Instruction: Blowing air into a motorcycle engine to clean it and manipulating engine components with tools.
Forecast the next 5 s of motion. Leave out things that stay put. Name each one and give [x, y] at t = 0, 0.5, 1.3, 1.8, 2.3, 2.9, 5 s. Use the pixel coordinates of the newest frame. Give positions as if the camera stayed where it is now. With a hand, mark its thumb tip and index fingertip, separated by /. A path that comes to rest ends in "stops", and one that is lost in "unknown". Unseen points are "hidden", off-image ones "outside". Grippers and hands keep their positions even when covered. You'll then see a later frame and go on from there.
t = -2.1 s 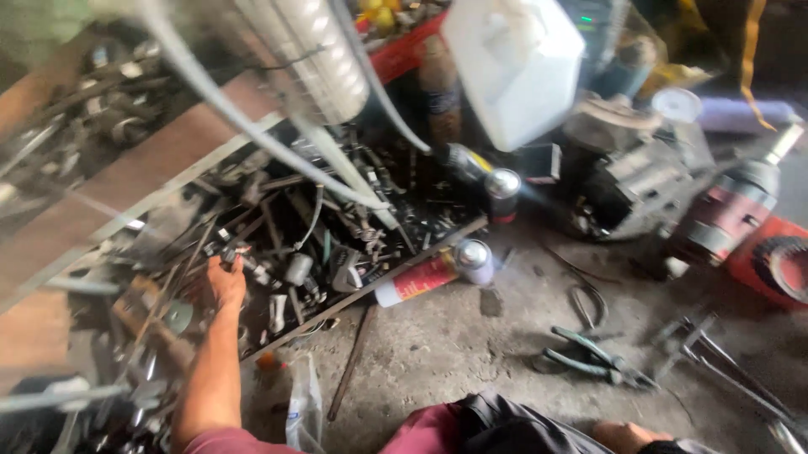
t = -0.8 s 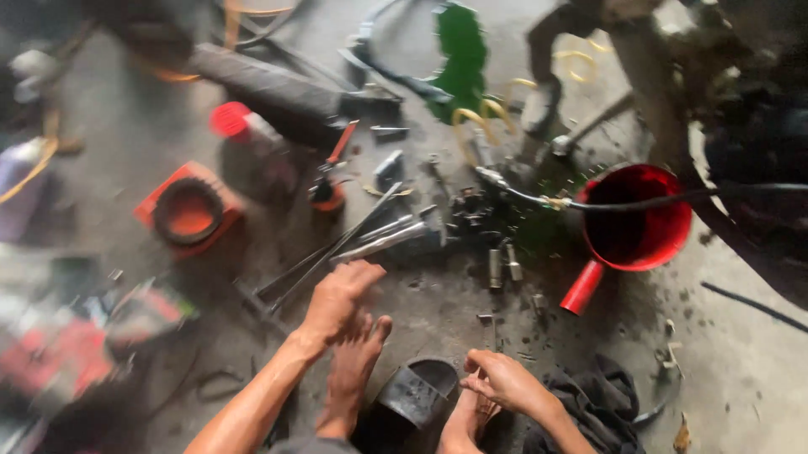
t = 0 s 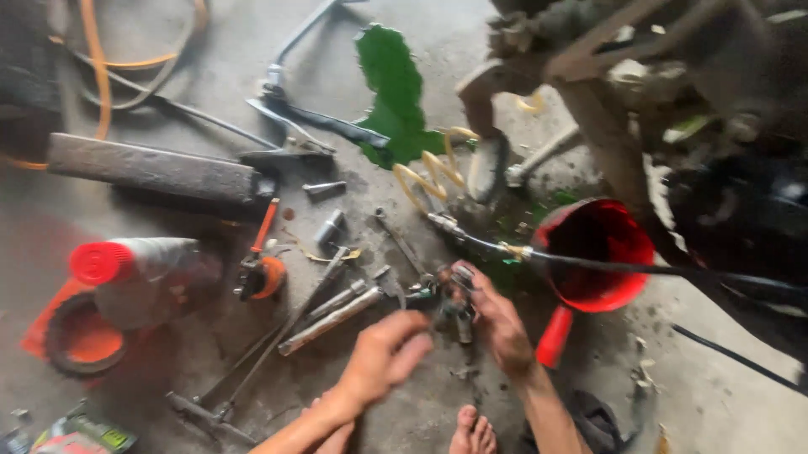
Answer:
dark metal pump housing: [457, 293] [510, 371] [490, 370] [507, 371] [491, 350] [449, 453] [453, 402]
left hand: [433, 358]/[431, 350] [479, 397]/[472, 375] [463, 403]/[458, 416] [467, 446]/[462, 448] [453, 447]/[452, 448] [403, 380]/[401, 362] outside
right hand: [463, 298]/[451, 285] [555, 396]/[510, 353] [485, 368]/[504, 346] [517, 370]/[522, 349] [513, 353]/[518, 341] [439, 442]/[437, 434] [420, 388]/[415, 373]

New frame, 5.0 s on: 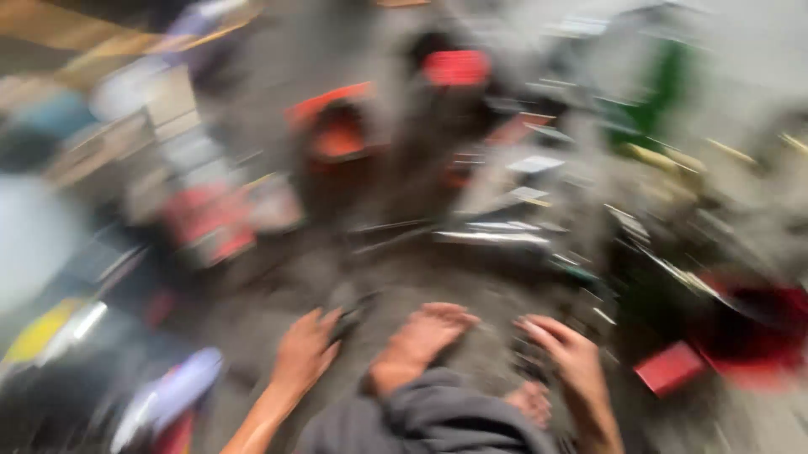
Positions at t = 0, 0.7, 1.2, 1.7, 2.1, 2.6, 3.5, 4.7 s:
dark metal pump housing: [530, 356] [543, 371] [540, 366] [518, 372] stops
green-handled pliers: [343, 323] [501, 318] [494, 314] [478, 324] [430, 282] [444, 290] [482, 313] [482, 313]
left hand: [338, 347]/[333, 313] [491, 341]/[497, 327] [474, 326]/[485, 316] [457, 333]/[459, 319] [404, 301]/[412, 287] [610, 339]/[611, 337] outside outside
right hand: [519, 324]/[516, 312] [550, 337]/[541, 336] [542, 332]/[533, 334] [533, 337]/[529, 326] [501, 276]/[499, 268] [723, 387]/[735, 381] outside outside

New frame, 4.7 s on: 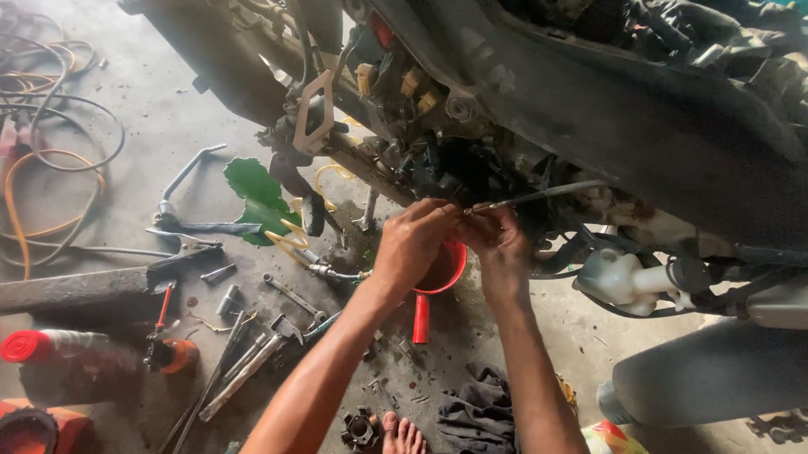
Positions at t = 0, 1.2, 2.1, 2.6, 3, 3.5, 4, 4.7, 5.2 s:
black rubber hose with brass fitting: [472, 211] [478, 226] [492, 238] [494, 239] [495, 237] [490, 236] [504, 254] [509, 255] [516, 272]
left hand: [452, 218]/[456, 212] [461, 258]/[471, 255] [470, 245]/[482, 249] [447, 257]/[454, 252] [481, 229]/[470, 226] [475, 241]/[468, 229] [491, 244]/[494, 244] [474, 216]/[492, 204] outside/[252, 414]
right hand: [456, 220]/[467, 207] [461, 241]/[460, 216] [456, 239]/[471, 233] [456, 235]/[472, 231] [466, 250]/[481, 226] [465, 239]/[474, 227] [454, 255]/[475, 231] [461, 248]/[483, 232] [469, 258]/[482, 240]

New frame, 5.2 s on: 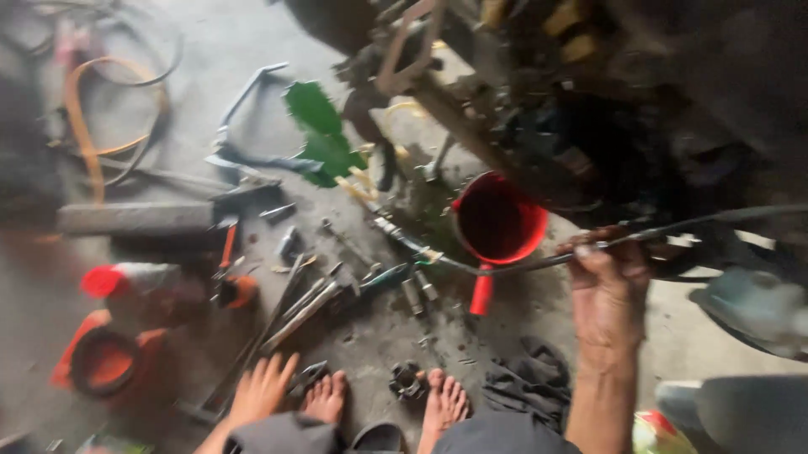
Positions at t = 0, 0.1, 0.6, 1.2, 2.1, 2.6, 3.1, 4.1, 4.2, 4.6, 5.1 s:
green-handled pliers: [300, 383] [300, 383] [358, 303] [508, 258] [530, 239] [525, 240] [580, 217] [569, 213] [553, 207] [543, 192] [537, 195]
black rubber hose with brass fitting: [593, 247] [590, 246] [601, 252] [601, 256] [598, 257] [614, 254] [623, 259] [595, 263] [598, 264] [607, 263] [604, 262]
left hand: [299, 386]/[307, 350] [302, 411]/[295, 371] [348, 349]/[332, 321] [499, 298]/[475, 270] [528, 267]/[501, 262] [487, 256]/[536, 211] [567, 200]/[592, 200] [525, 148]/[533, 120] [485, 142]/[532, 122] [443, 125]/[542, 153] [505, 137]/[490, 100]
right hand: [577, 253]/[598, 233] [579, 255]/[601, 236] [581, 255]/[607, 235] [571, 265]/[604, 241] [570, 268]/[604, 242] [591, 272]/[599, 250] [617, 258]/[568, 263] [582, 253]/[543, 251] [616, 249]/[544, 246] [591, 247]/[537, 266] [570, 255]/[542, 271]

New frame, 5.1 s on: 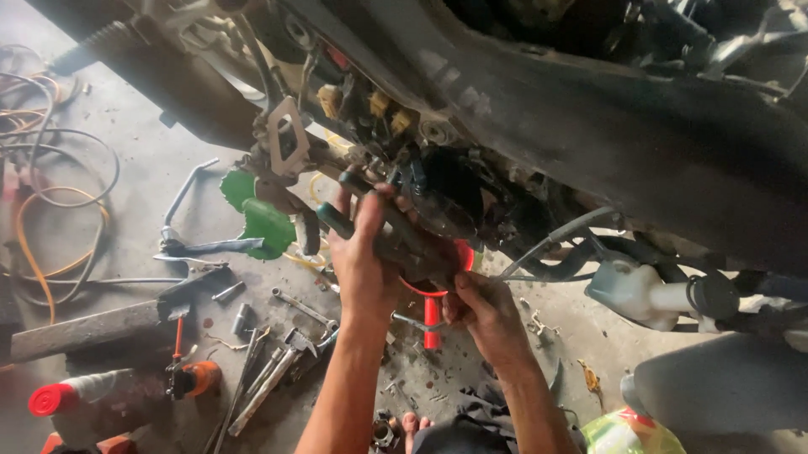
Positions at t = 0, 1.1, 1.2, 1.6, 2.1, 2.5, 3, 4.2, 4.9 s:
green-handled pliers: [396, 240] [385, 246] [388, 244] [393, 243] [397, 246] [405, 235] [410, 252] [408, 247] [400, 252]
left hand: [351, 200]/[349, 168] [342, 211]/[340, 214] [344, 207]/[344, 210] [329, 205]/[356, 189] [309, 209]/[387, 222] [376, 188]/[372, 170] [392, 211]/[374, 170] [374, 191]/[373, 180] [356, 200]/[364, 193]
right hand: [463, 280]/[447, 299] [486, 294]/[464, 284] [486, 294]/[463, 286] [486, 295]/[461, 283] [473, 295]/[440, 318] [465, 286]/[444, 305] [492, 294]/[447, 300] [492, 292]/[443, 295] [485, 294]/[472, 301]

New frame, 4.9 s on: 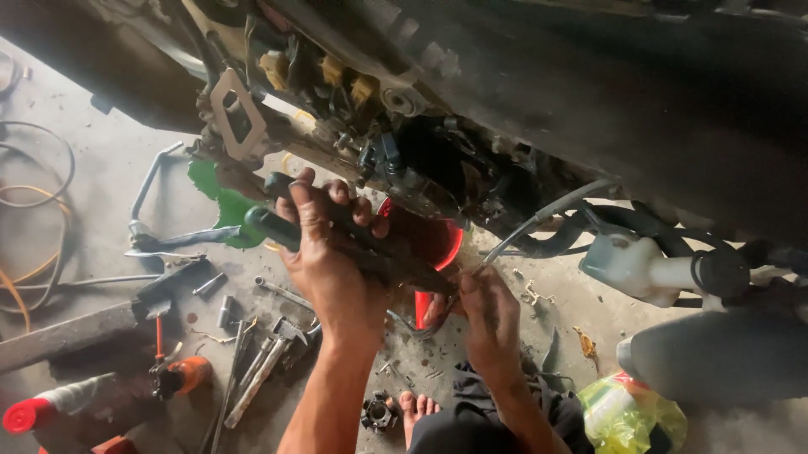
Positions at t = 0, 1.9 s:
green-handled pliers: [360, 247] outside
left hand: [301, 191]/[312, 182] [314, 433]/[300, 416]

